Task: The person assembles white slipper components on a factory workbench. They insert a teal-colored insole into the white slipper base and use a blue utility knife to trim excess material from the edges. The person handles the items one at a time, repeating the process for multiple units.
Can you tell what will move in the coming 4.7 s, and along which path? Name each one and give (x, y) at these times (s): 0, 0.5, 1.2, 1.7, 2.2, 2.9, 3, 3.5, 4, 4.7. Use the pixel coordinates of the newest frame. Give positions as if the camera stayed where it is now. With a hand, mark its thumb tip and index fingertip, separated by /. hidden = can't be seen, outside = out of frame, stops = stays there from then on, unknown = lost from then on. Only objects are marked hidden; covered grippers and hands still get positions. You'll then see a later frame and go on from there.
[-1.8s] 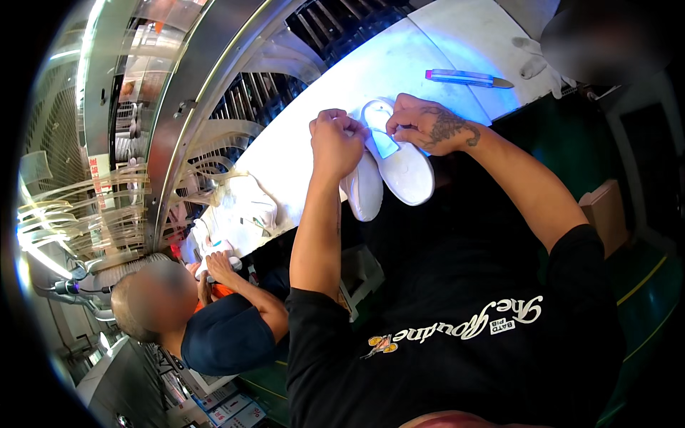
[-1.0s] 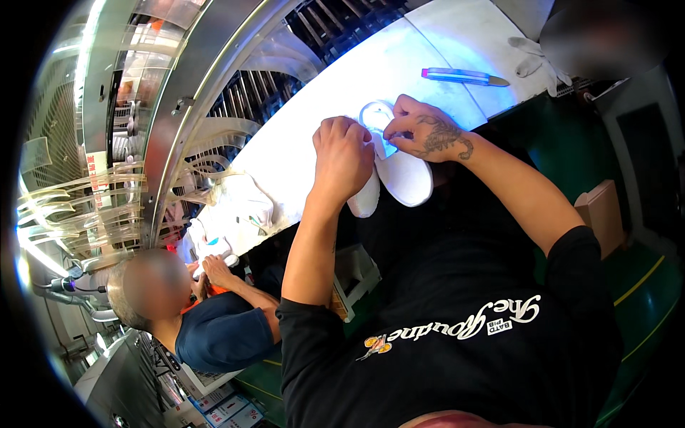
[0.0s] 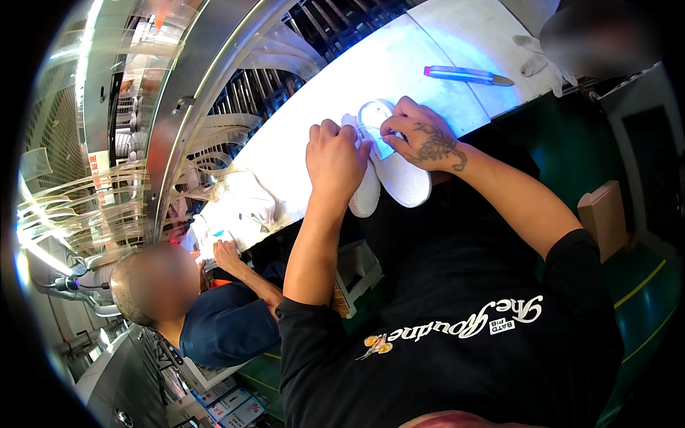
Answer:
white shoe upper on teal last: (365, 182) (365, 182) (365, 182) (365, 182) (361, 183) (338, 194) (337, 189) (341, 161) (348, 165) (384, 178)
white shoe sole: (397, 159) (397, 159) (397, 159) (397, 159) (394, 161) (395, 196) (399, 195) (411, 176) (424, 158) (411, 233)
left hand: (366, 144)/(352, 141) (367, 147)/(367, 138) (367, 145)/(368, 136) (368, 146)/(371, 140) (366, 144)/(357, 129) (340, 205)/(320, 183) (334, 201)/(320, 178) (343, 148)/(330, 130) (351, 157)/(339, 135) (392, 211)/(382, 171)
right hand: (389, 141)/(387, 135) (386, 139)/(385, 133) (384, 140)/(381, 133) (385, 140)/(382, 136) (384, 140)/(378, 121) (416, 204)/(405, 176) (425, 205)/(413, 181) (381, 228)/(376, 213) (411, 210)/(406, 198) (421, 242)/(429, 217)

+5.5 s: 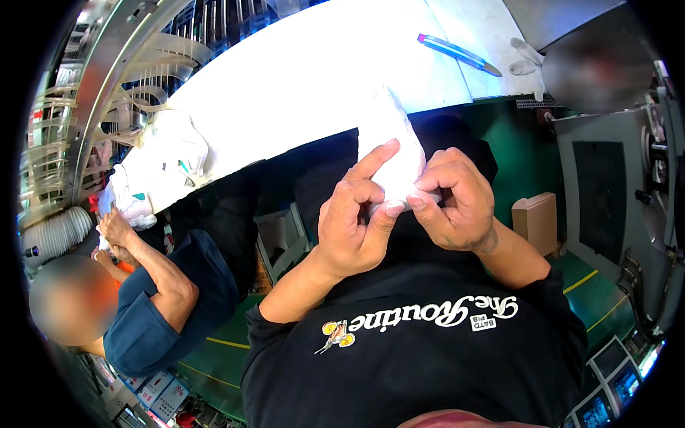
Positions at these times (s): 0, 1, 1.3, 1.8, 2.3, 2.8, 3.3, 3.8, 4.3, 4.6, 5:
white shoe upper on teal last: (390, 144) (390, 140) (379, 130) (380, 141) (389, 132) (391, 132) (397, 120) (399, 118) (399, 118) (401, 119) (421, 116)
white shoe sole: (407, 201) (401, 192) (401, 190) (398, 193) (411, 182) (419, 179) (434, 165) (440, 161) (441, 161) (441, 162) (453, 159)
left hand: (402, 202)/(375, 198) (411, 202)/(387, 160) (414, 195)/(386, 151) (396, 200)/(366, 185) (410, 204)/(372, 183) (412, 196)/(375, 174) (418, 187)/(388, 171) (418, 172)/(391, 160) (412, 168)/(391, 159) (405, 169)/(392, 153) (439, 162)/(432, 97)
right hand: (406, 197)/(420, 185) (423, 178)/(411, 143) (409, 185)/(407, 142) (400, 205)/(400, 157) (424, 188)/(423, 148) (426, 194)/(426, 151) (437, 166)/(434, 130) (433, 167)/(436, 127) (434, 163)/(439, 129) (434, 168)/(439, 135) (447, 165)/(452, 109)

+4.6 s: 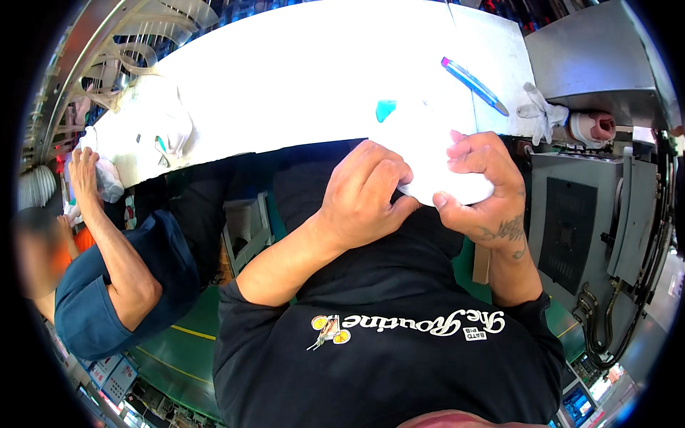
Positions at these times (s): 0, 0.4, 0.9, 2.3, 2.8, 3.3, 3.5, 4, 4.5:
white shoe upper on teal last: (417, 141) (436, 142) (440, 142) (376, 166) (353, 149) (331, 138) (324, 123) (307, 119) (299, 114)
white shoe sole: (445, 190) (455, 188) (459, 180) (387, 212) (346, 205) (323, 183) (326, 160) (299, 153) (290, 146)
left hand: (408, 190)/(405, 176) (437, 187)/(451, 127) (438, 175)/(455, 121) (385, 244)/(376, 193) (332, 198)/(331, 166) (337, 182)/(309, 143) (311, 162)/(288, 119) (315, 165)/(276, 111) (302, 141)/(263, 111)
right hand: (440, 197)/(455, 168) (452, 196)/(471, 145) (452, 182)/(472, 135) (390, 233)/(421, 202) (338, 208)/(360, 189) (331, 188)/(357, 160) (324, 172)/(345, 138) (320, 162)/(331, 144) (313, 150)/(331, 122)

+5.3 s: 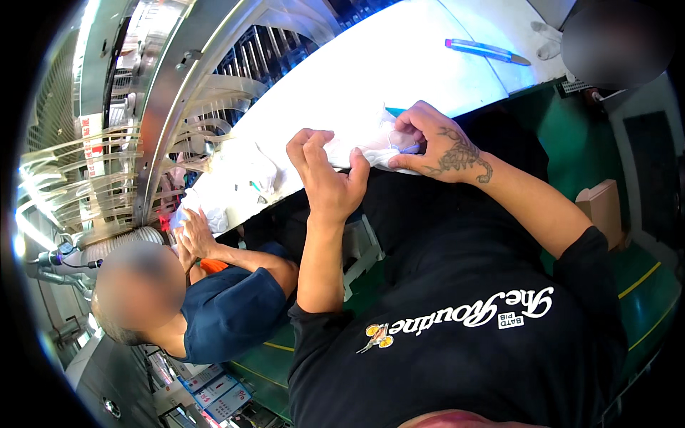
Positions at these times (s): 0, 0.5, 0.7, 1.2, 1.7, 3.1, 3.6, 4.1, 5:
white shoe upper on teal last: (366, 136) (388, 120) (381, 101) (363, 82) (353, 94) (361, 92) (354, 87) (349, 92) (356, 96)
white shoe sole: (370, 160) (416, 167) (393, 146) (387, 136) (387, 151) (390, 150) (393, 152) (392, 157) (374, 150)
left hand: (354, 151)/(331, 136) (352, 110)/(368, 106) (351, 114)/(354, 94) (384, 176)/(374, 144) (382, 188)/(378, 134) (385, 196)/(385, 153) (388, 196)/(381, 144) (386, 187)/(375, 138) (387, 181)/(355, 138)
right hand: (392, 165)/(399, 129) (392, 128)/(393, 109) (373, 94)/(377, 90) (332, 64)/(345, 64) (324, 92)/(336, 86) (330, 87)/(343, 82) (331, 97)/(342, 89) (327, 103)/(338, 92) (330, 94)/(342, 87)

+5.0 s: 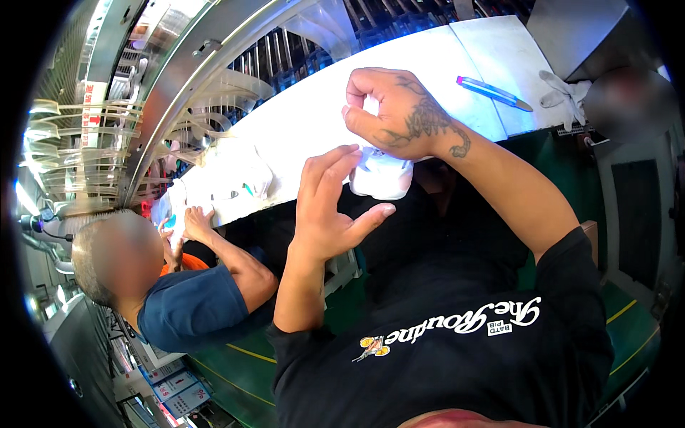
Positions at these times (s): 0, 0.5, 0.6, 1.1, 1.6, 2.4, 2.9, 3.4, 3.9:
white shoe upper on teal last: (372, 120) (384, 122) (376, 158) (393, 180) (401, 174) (400, 181) (392, 159) (403, 162) (410, 160)
white shoe sole: (381, 174) (384, 174) (385, 200) (402, 211) (405, 200) (405, 210) (398, 197) (402, 201) (403, 200)
left hand: (388, 205)/(366, 160) (401, 187)/(367, 163) (404, 220)/(369, 192) (415, 230)/(388, 197) (415, 221)/(392, 185) (411, 206)/(395, 157) (411, 205)/(370, 140) (416, 206)/(385, 141) (421, 206)/(402, 142)
right hand: (349, 113)/(361, 108) (400, 153)/(394, 87) (411, 235)/(398, 158) (410, 230)/(408, 190) (409, 219)/(414, 180) (403, 208)/(407, 160) (418, 201)/(399, 143) (418, 208)/(395, 113) (415, 200)/(403, 113)

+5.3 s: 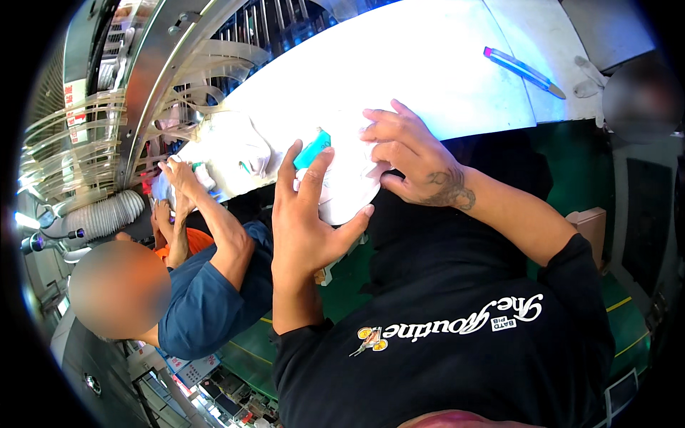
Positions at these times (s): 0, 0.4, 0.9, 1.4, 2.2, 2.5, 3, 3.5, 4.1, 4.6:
white shoe upper on teal last: (345, 169) (340, 170) (352, 163) (356, 162) (361, 155) (360, 153) (388, 150) (452, 146) (419, 90) (425, 95)
white shoe sole: (362, 198) (356, 196) (367, 190) (369, 196) (367, 196) (366, 197) (382, 201) (448, 192) (431, 122) (436, 127)
blue utility knife: (524, 72) (524, 72) (524, 72) (524, 72) (524, 72) (524, 72) (524, 72) (524, 72) (493, 62) (477, 88)
left hand: (362, 210)/(328, 153) (359, 202)/(325, 156) (359, 197)/(333, 154) (363, 199)/(343, 155) (363, 196)/(353, 153) (364, 193)/(355, 149) (415, 190)/(345, 127) (464, 176)/(443, 116) (407, 126)/(401, 62) (443, 132)/(401, 66)
right hand: (377, 173)/(377, 158) (375, 177)/(372, 152) (386, 179)/(375, 112) (378, 187)/(379, 112) (377, 172)/(380, 113) (367, 195)/(381, 109) (397, 194)/(406, 96) (464, 177)/(441, 98) (469, 48)/(478, 35) (499, 31)/(487, 63)

